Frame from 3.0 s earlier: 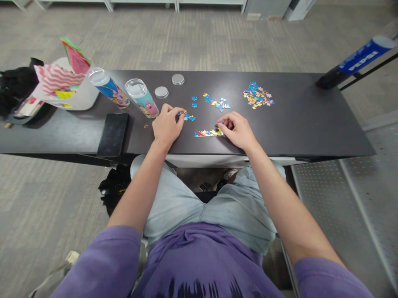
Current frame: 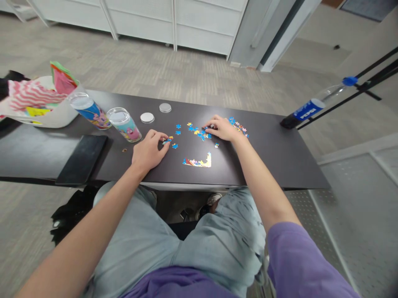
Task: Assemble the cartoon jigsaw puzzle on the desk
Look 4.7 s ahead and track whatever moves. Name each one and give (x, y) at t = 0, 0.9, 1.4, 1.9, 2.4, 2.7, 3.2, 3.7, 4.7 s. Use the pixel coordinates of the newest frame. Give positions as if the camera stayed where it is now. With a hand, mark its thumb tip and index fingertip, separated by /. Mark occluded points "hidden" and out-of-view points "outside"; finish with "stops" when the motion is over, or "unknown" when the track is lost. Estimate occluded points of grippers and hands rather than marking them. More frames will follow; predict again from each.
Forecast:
blue edge puzzle piece: hidden hidden hidden (207, 134) (211, 149) (210, 152) stops
left hand: (168, 142)/(169, 141) (199, 131)/(201, 129) (199, 136)/(200, 133) (207, 135)/(205, 135) (213, 150)/(209, 149) (210, 151)/(208, 150) (213, 152)/(207, 151) (212, 155)/(208, 152) (210, 154)/(205, 151)
right hand: (203, 132)/(203, 130) (206, 129)/(209, 125) (206, 124)/(208, 123) (207, 121)/(211, 121) (213, 126)/(213, 124) stops

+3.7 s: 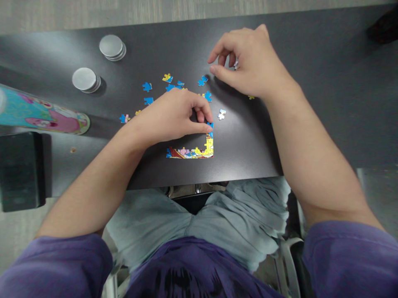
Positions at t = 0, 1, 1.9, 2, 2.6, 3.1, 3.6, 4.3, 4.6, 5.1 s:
blue edge puzzle piece: (208, 97) (208, 97) (208, 97) (208, 97) (208, 97) (208, 97) (208, 95) (210, 95) (206, 86) (208, 84)
left hand: (215, 132)/(208, 126) (211, 128)/(203, 125) (149, 81)/(139, 77) (154, 82)/(145, 77) (171, 85)/(170, 84) (184, 95)/(187, 92) (174, 79)/(171, 78) (179, 76)/(173, 77) (198, 100)/(193, 94) (199, 101)/(195, 100)
right hand: (213, 73)/(211, 67) (212, 74)/(210, 68) (204, 79)/(210, 76) (203, 80)/(211, 77) (203, 83)/(208, 80) (202, 82)/(204, 82) (203, 106)/(209, 95) (206, 110)/(212, 95) (199, 104)/(205, 89) (204, 102)/(204, 86)

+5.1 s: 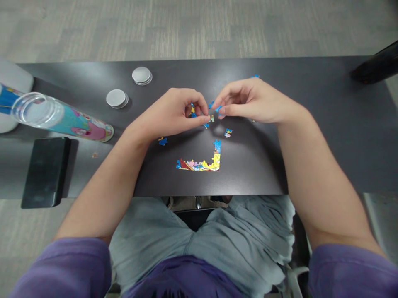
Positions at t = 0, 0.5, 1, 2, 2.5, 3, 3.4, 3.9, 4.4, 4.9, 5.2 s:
blue edge puzzle piece: (218, 109) (220, 136) (219, 138) (219, 137) (216, 135) stops
white and blue puzzle piece: (228, 132) (228, 132) (228, 132) (228, 132) (228, 132) (228, 132) (228, 132) (227, 119) (231, 113) (222, 120) (217, 125)
blue and pink puzzle piece: (144, 131) (144, 131) (144, 131) (144, 131) (144, 131) (144, 131) (144, 131) (144, 131) (144, 131) (148, 123) (150, 118)
left hand: (209, 121)/(205, 119) (215, 143)/(206, 136) (214, 143)/(202, 137) (177, 100)/(181, 96) (177, 105)/(185, 97) (179, 106)/(189, 102) (179, 106)/(188, 97) (170, 94)/(174, 84) (155, 125)/(153, 115) (156, 125)/(145, 123) (150, 123)/(145, 122)
right hand: (214, 123)/(214, 110) (216, 143)/(222, 130) (213, 142)/(219, 132) (211, 143)/(222, 127) (208, 144)/(215, 127) (221, 134)/(227, 121) (224, 138)/(227, 130) (221, 127)/(230, 116) (236, 115)/(236, 112) (221, 125)/(227, 118) (214, 129)/(221, 123)

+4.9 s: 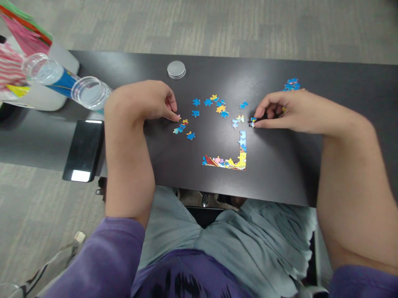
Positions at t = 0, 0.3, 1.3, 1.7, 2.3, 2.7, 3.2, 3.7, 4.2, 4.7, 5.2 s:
white and blue puzzle piece: (252, 122) (246, 126) (228, 136) (228, 136) (228, 136) (228, 136) (228, 136) (235, 136) stops
blue and pink puzzle piece: (177, 117) (179, 112) (218, 104) (222, 107) (234, 122) (238, 127) (233, 134) (236, 133) stops
left hand: (183, 119)/(172, 116) (178, 116)/(173, 115) (220, 118)/(221, 106) (227, 119)/(226, 112) (237, 127)/(233, 120) (234, 136)/(231, 127) (226, 140)/(225, 135) (228, 136)/(231, 134) (232, 137)/(231, 132) (233, 137)/(231, 133) (237, 138)/(231, 135)
right hand: (251, 127)/(256, 121) (242, 130)/(249, 124) (236, 148)/(245, 136) (234, 145)/(241, 134) (233, 134)/(241, 127) (232, 135)/(239, 131) (231, 141)/(242, 137) (236, 138)/(248, 134) (237, 139)/(252, 133) (242, 139)/(254, 132) (240, 140)/(252, 132)

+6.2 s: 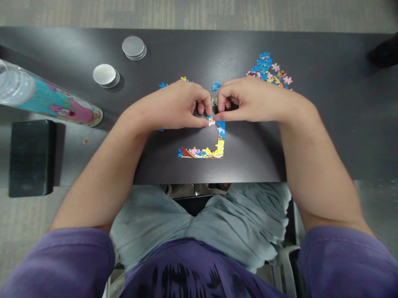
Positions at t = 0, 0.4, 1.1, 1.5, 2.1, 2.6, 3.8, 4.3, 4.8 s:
yellow puzzle piece: hidden hidden (192, 93) (192, 93) (186, 89) (180, 91) stops
left hand: (214, 126)/(211, 122) (208, 115)/(207, 112) (192, 86)/(190, 83) (188, 87)/(184, 82) (186, 96)/(184, 92) (186, 93)/(191, 94) (175, 112)/(170, 96) (166, 111)/(162, 95) (159, 116)/(157, 112)
right hand: (212, 127)/(225, 116) (213, 120)/(229, 111) (219, 127)/(233, 115) (215, 112)/(225, 103) (215, 106)/(219, 100) (216, 107)/(220, 101) (206, 107)/(209, 101) (206, 105)/(207, 97) (186, 98)/(202, 94)

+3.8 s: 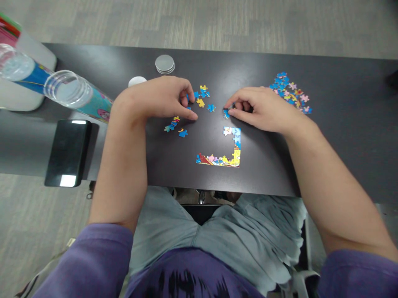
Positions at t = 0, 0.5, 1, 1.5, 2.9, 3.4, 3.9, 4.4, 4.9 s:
yellow and red puzzle piece: (177, 118) (177, 118) (177, 118) (178, 121) (184, 130) (186, 130) (186, 131) (185, 134) (184, 142)
blue puzzle piece with orange stripe: (183, 132) (183, 132) (183, 132) (183, 132) (190, 132) (188, 133) (187, 134) (188, 134) (188, 143)
left hand: (195, 121)/(191, 106) (186, 119)/(184, 105) (179, 123)/(178, 119) (178, 124)/(177, 118) (184, 136)/(185, 128) (187, 137)/(187, 130) (186, 137)/(187, 130) (187, 133)/(186, 131) (187, 141)/(187, 138)
right hand: (225, 118)/(227, 113) (225, 116)/(225, 109) (210, 110)/(223, 106) (186, 124)/(187, 122) (190, 139)/(198, 131) (189, 138)/(196, 133) (191, 137)/(197, 133) (187, 129)/(194, 128) (186, 124)/(199, 121)

